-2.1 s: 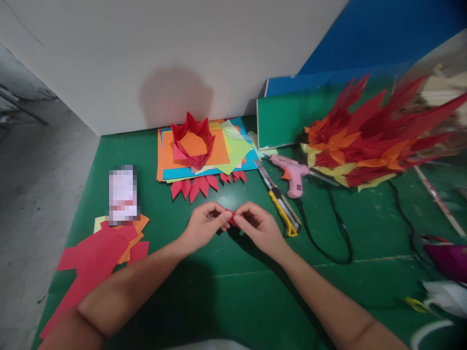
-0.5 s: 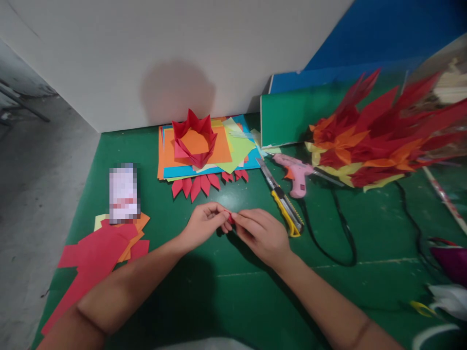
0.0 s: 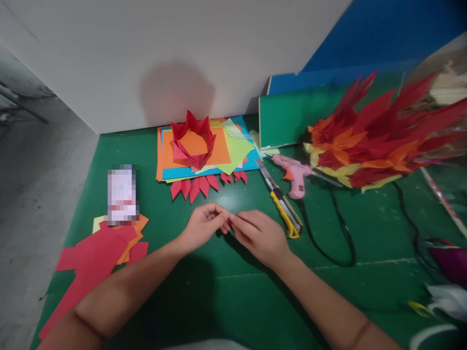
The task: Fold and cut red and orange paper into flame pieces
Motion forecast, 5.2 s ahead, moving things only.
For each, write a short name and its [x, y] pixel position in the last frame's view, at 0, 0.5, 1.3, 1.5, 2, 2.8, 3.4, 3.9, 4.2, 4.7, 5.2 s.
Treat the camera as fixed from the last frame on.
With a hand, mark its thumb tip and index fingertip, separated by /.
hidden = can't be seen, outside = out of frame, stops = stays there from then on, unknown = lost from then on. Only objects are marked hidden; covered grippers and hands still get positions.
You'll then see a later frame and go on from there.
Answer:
small red folded paper piece: [230, 222] [233, 219] [232, 220] [231, 220] [233, 222] [230, 222] [229, 227] [233, 224] [231, 226] [237, 222] [240, 222]
left hand: [234, 212]/[226, 219] [236, 215]/[231, 219] [234, 215]/[229, 217] [233, 213]/[229, 219] [236, 218]/[228, 222] [228, 209]/[232, 224] [227, 210]/[223, 224] [227, 219]/[226, 223] [225, 218]/[224, 225] [233, 220]/[228, 229] [234, 226]/[232, 235]
right hand: [235, 224]/[226, 221] [236, 217]/[238, 219] [236, 218]/[238, 223] [235, 220]/[237, 224] [236, 220]/[239, 226] [236, 221]/[239, 227] [235, 226]/[237, 232] [237, 223]/[239, 228] [236, 225]/[237, 230] [236, 221]/[236, 223] [238, 217]/[245, 214]

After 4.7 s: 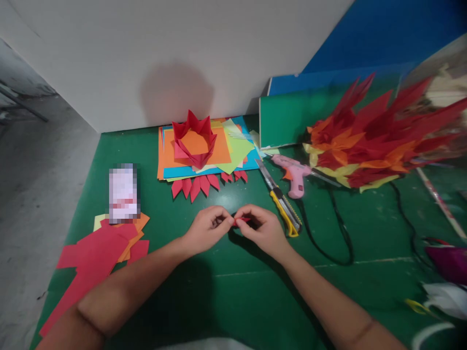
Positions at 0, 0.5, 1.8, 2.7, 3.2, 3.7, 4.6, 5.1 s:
small red folded paper piece: [238, 221] [240, 220] [235, 213] [234, 211] [236, 212] [236, 212] [242, 211] [243, 215]
right hand: [236, 220]/[237, 221] [239, 216]/[246, 213] [234, 221]/[231, 224] [236, 215]/[234, 219] [237, 217]/[238, 220] [236, 216]/[239, 218] [239, 214]/[250, 207] [236, 217]/[246, 207]

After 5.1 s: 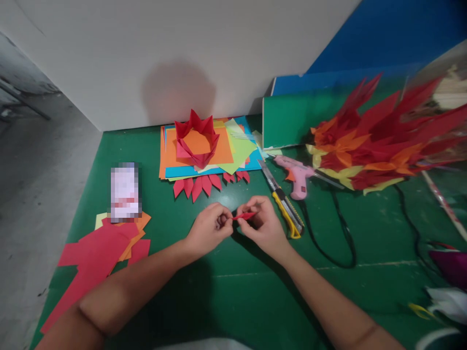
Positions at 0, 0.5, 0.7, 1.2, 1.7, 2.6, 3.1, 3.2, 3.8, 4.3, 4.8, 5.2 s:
left hand: [227, 221]/[230, 222] [231, 224]/[231, 223] [230, 223]/[230, 224] [232, 219]/[230, 219] [233, 220]/[231, 222] [236, 218]/[234, 219] [234, 217]/[227, 223] [236, 218]/[229, 223] [229, 222]/[227, 223] [230, 216]/[226, 222] [232, 216]/[228, 222] [235, 215]/[226, 223]
right hand: [238, 218]/[249, 208] [238, 218]/[252, 210] [237, 218]/[251, 210] [240, 214]/[254, 207] [239, 218]/[240, 221] [239, 217]/[242, 219] [240, 220]/[241, 224] stops

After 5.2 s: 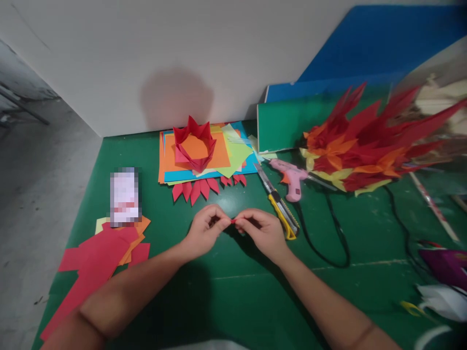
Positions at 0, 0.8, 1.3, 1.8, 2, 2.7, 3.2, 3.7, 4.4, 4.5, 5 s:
large red paper petal: [213, 186] [213, 186] [213, 186] [215, 186] [213, 185] [211, 187] [218, 206] [229, 226] [237, 231] [237, 231] hidden
small red paper petals: [233, 181] [233, 181] [233, 181] [230, 180] [230, 181] [234, 184] [241, 189] [237, 194] [250, 209] stops
left hand: [232, 218]/[224, 225] [226, 211]/[222, 220] [205, 204]/[205, 186] [218, 210]/[214, 186] [223, 211]/[218, 186] [224, 219]/[216, 193] [238, 262]/[226, 221] [225, 205]/[226, 188] [240, 221]/[249, 216] [232, 223]/[238, 209] [247, 273]/[246, 237]
right hand: [235, 218]/[236, 225] [242, 214]/[233, 214] [267, 188]/[255, 179] [234, 191]/[233, 175] [225, 196]/[223, 178] [220, 204]/[221, 182] [226, 221]/[226, 197] [239, 197]/[233, 182] [275, 205]/[266, 199] [280, 205]/[275, 198] [283, 187]/[298, 183]

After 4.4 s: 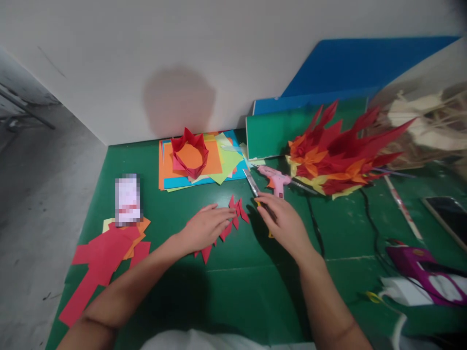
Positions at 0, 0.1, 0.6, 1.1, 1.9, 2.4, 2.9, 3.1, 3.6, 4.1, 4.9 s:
small red paper petals: [238, 211] [238, 211] [238, 211] [238, 211] [238, 211] [235, 204] [237, 213] [236, 214] [232, 207] [234, 204] [240, 197]
left hand: [228, 222]/[237, 217] [221, 223]/[227, 211] [233, 266]/[234, 235] [217, 246]/[223, 230] [217, 251]/[219, 229] [233, 282]/[237, 248] [234, 270]/[230, 228] [240, 264]/[237, 221] [232, 271]/[221, 231] [244, 263]/[244, 249] [267, 249]/[264, 228]
right hand: [259, 207]/[253, 202] [264, 207]/[261, 201] [269, 191]/[283, 188] [277, 190]/[282, 187] [283, 188]/[284, 191] [229, 226]/[213, 220] [246, 214]/[229, 200] [249, 218]/[230, 204] [230, 223]/[225, 205] [232, 200]/[225, 193] [257, 200]/[241, 192]

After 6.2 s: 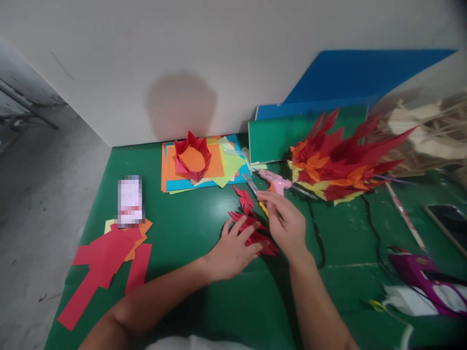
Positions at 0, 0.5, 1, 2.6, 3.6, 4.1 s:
orange paper sheet: [197, 161] [197, 161] [196, 162] [179, 250] stops
left hand: [256, 255]/[265, 243] [208, 199]/[213, 186] [187, 190]/[190, 182] [193, 190]/[197, 171] [217, 173]/[226, 174] [221, 173]/[220, 163]
right hand: [270, 203]/[256, 197] [238, 190]/[227, 182] [222, 176]/[215, 168] [212, 238]/[210, 238] [243, 165]/[239, 166] [238, 161]/[242, 162]

